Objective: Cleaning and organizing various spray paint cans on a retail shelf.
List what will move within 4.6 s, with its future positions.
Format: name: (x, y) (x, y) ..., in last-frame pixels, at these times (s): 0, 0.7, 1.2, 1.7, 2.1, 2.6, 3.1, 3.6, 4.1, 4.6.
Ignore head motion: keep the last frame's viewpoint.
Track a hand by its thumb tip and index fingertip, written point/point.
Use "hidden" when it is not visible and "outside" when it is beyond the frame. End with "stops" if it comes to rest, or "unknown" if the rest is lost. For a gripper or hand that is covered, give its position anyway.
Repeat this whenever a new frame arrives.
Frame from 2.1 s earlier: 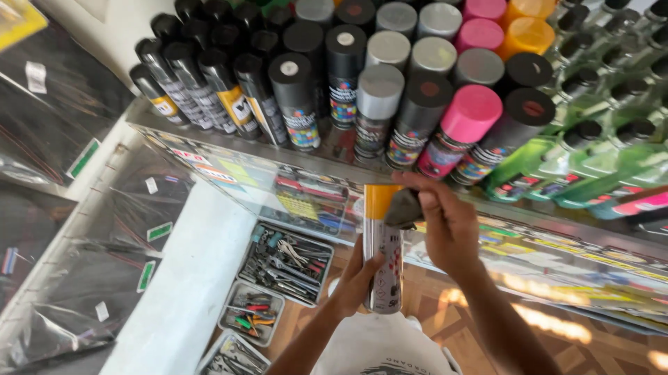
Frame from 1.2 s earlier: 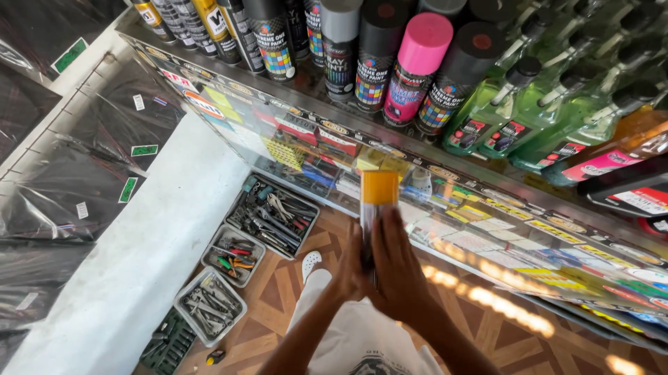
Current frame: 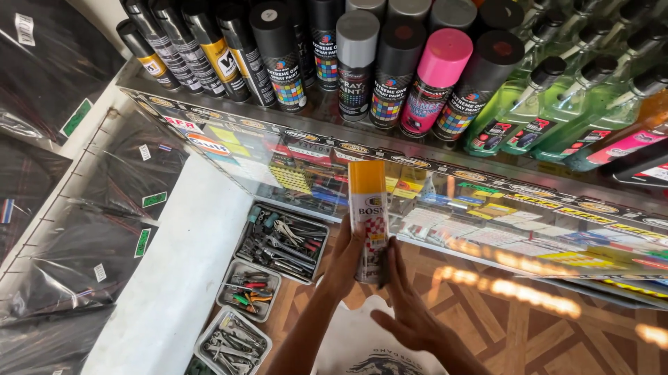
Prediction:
yellow-capped white spray paint can: (368, 221) (391, 228) (385, 231) (387, 231) (382, 227) (376, 226) (378, 218) (385, 224) stops
dark wiping cloth: (387, 266) (400, 240) (409, 220) (409, 235) (389, 279) (379, 273) (376, 260) (381, 231) (383, 219) (391, 206)
left hand: (368, 218)/(369, 202) (381, 232)/(394, 219) (376, 233)/(389, 227) (380, 237)/(388, 225) (366, 229)/(382, 225) (356, 227)/(375, 222) (359, 220)/(379, 212) (367, 225)/(385, 219) (370, 225)/(380, 216) (370, 228)/(387, 222)
right hand: (371, 317)/(387, 250) (392, 257)/(413, 205) (394, 272)/(408, 216) (392, 285)/(405, 230) (391, 328)/(385, 271) (380, 323)/(377, 265) (374, 308)/(378, 252) (376, 278)/(382, 225) (374, 270)/(381, 209) (384, 252)/(387, 205)

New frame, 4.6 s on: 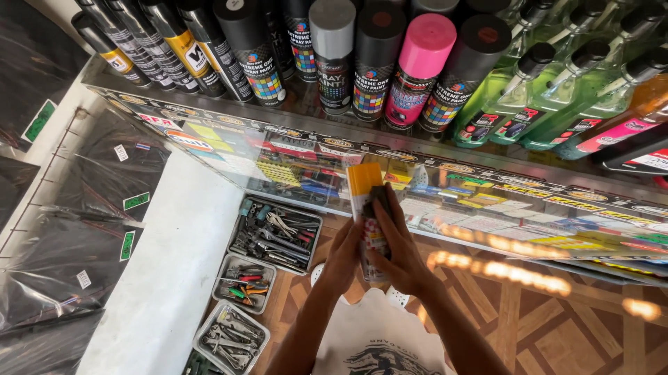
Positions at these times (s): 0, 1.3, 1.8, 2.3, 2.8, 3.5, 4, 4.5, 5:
yellow-capped white spray paint can: (371, 221) (369, 218) (367, 225) (372, 229) (370, 227) (373, 230) (354, 209) (344, 211) (387, 250)
dark wiping cloth: (377, 203) (369, 224) (370, 209) (383, 199) (386, 205) (387, 198) (383, 267) (394, 269) (391, 190)
left hand: (357, 224)/(374, 217) (354, 219)/(370, 207) (368, 220)/(369, 210) (351, 223)/(377, 224) (355, 222)/(376, 224) (360, 223)/(376, 226) (369, 221)/(365, 205) (360, 227)/(356, 207) (407, 268)/(388, 223)
right hand: (370, 250)/(373, 201) (355, 271)/(364, 219) (358, 267)/(366, 212) (366, 259)/(382, 201) (379, 263)/(384, 209) (378, 252)/(384, 201) (417, 293)/(378, 243) (421, 277)/(394, 260) (412, 249)/(411, 194)

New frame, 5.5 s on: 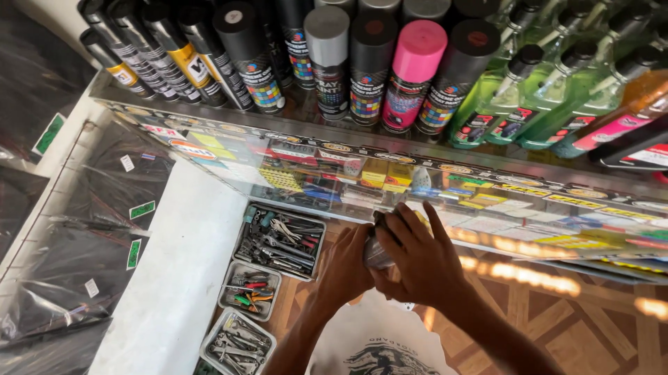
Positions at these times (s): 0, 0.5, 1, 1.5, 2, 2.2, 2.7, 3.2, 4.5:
yellow-capped white spray paint can: (382, 250) (374, 242) (377, 261) (398, 269) (358, 229) (348, 229) (323, 223) (304, 135) (285, 52)
dark wiping cloth: (382, 220) (400, 205) (400, 221) (419, 224) (447, 268) (396, 209) (360, 163) (316, 106) hidden
left hand: (382, 268)/(374, 231) (383, 269)/(369, 231) (387, 284)/(383, 236) (404, 288)/(423, 254) (363, 243)/(368, 208) (328, 235)/(365, 221) (304, 217)/(338, 215) (298, 154)/(280, 108) (271, 51)/(246, 10)
right hand: (367, 269)/(376, 229) (415, 259)/(398, 206) (422, 263)/(402, 224) (423, 256)/(426, 233) (432, 272)/(447, 277) (392, 222)/(389, 218) (316, 212)/(316, 156) (286, 146)/(299, 87) (298, 35)/(283, 4)

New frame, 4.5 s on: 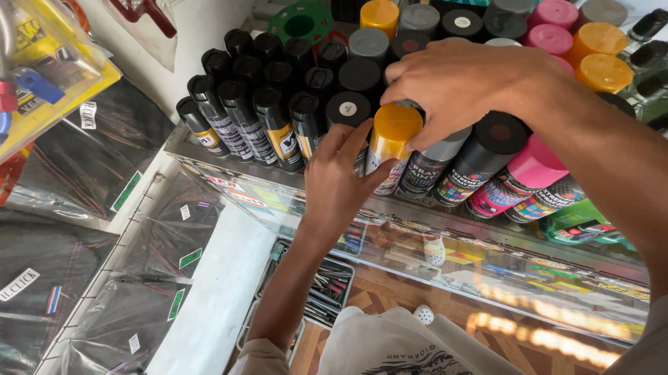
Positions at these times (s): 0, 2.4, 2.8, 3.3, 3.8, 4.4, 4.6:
black Extreme One spray paint can: hidden (478, 208) (450, 294) (485, 308) (567, 348) (564, 342) (578, 351)
dark wiping cloth: hidden (594, 109) hidden hidden hidden hidden outside
left hand: (388, 160)/(370, 121) (429, 243)/(472, 209) (434, 318)/(461, 282) (480, 347)/(488, 313) outside/(591, 360) outside/(575, 336) outside/(588, 348)
right hand: (420, 146)/(403, 111) (573, 202)/(500, 110) (645, 347)/(644, 311) outside outside outside outside

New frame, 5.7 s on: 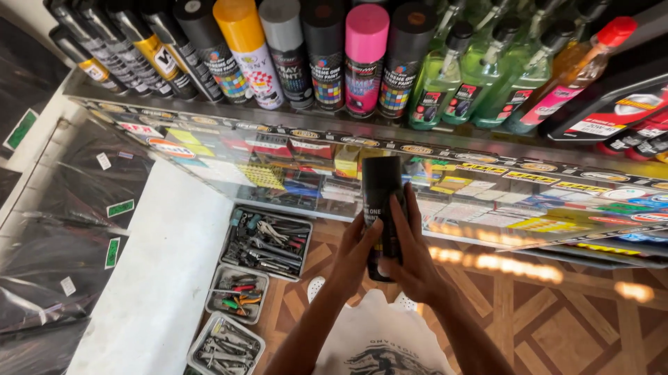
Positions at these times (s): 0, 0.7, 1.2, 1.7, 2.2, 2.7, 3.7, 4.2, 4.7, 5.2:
black Extreme One spray paint can: (383, 217) (381, 215) (383, 218) (382, 215) (380, 218) (382, 219) (362, 212) (365, 221) stops
dark wiping cloth: (403, 196) hidden hidden hidden hidden hidden (391, 265) (389, 269) (386, 268) (390, 276)
left hand: (378, 225)/(386, 207) (377, 218)/(384, 206) (371, 223)/(388, 214) (370, 220)/(384, 212) (372, 221)/(386, 212) (373, 223)/(379, 210) (385, 228)/(370, 205) (387, 245)/(370, 214) (389, 239)/(367, 206) (386, 240)/(368, 212)
right hand: (382, 259)/(391, 199) (369, 261)/(387, 198) (380, 239)/(390, 183) (380, 242)/(391, 187) (389, 257)/(396, 203) (389, 281)/(397, 226) (434, 270)/(388, 238) (431, 254)/(384, 243) (425, 264)/(380, 249) (407, 268)/(382, 258)

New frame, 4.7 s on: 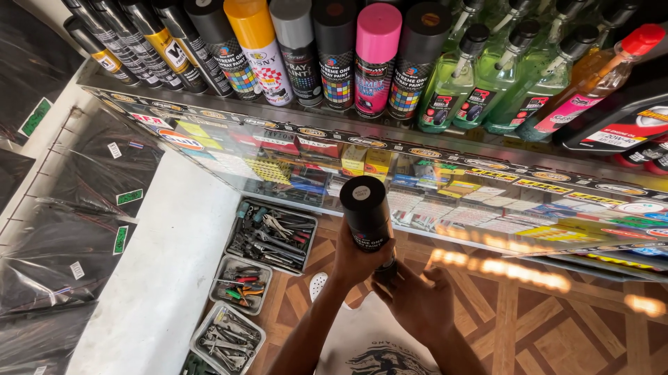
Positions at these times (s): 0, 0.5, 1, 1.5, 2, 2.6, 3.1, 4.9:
black Extreme One spray paint can: (368, 224) (366, 226) (411, 252) (397, 239) (372, 248) (397, 252) (400, 220) outside
dark wiping cloth: (386, 275) (390, 283) (406, 203) (404, 215) (402, 225) (403, 195) hidden hidden
left hand: (390, 245)/(369, 212) (388, 246)/(370, 217) (423, 286)/(417, 246) (411, 273)/(390, 237) (387, 275)/(370, 242) (406, 276)/(401, 241) (408, 234)/(394, 201) outside
right hand: (426, 273)/(380, 256) (407, 276)/(383, 264) (412, 254)/(427, 194) (374, 284)/(389, 226) (403, 214)/(376, 199) (404, 254)/(397, 209) (424, 279)/(433, 228) unknown

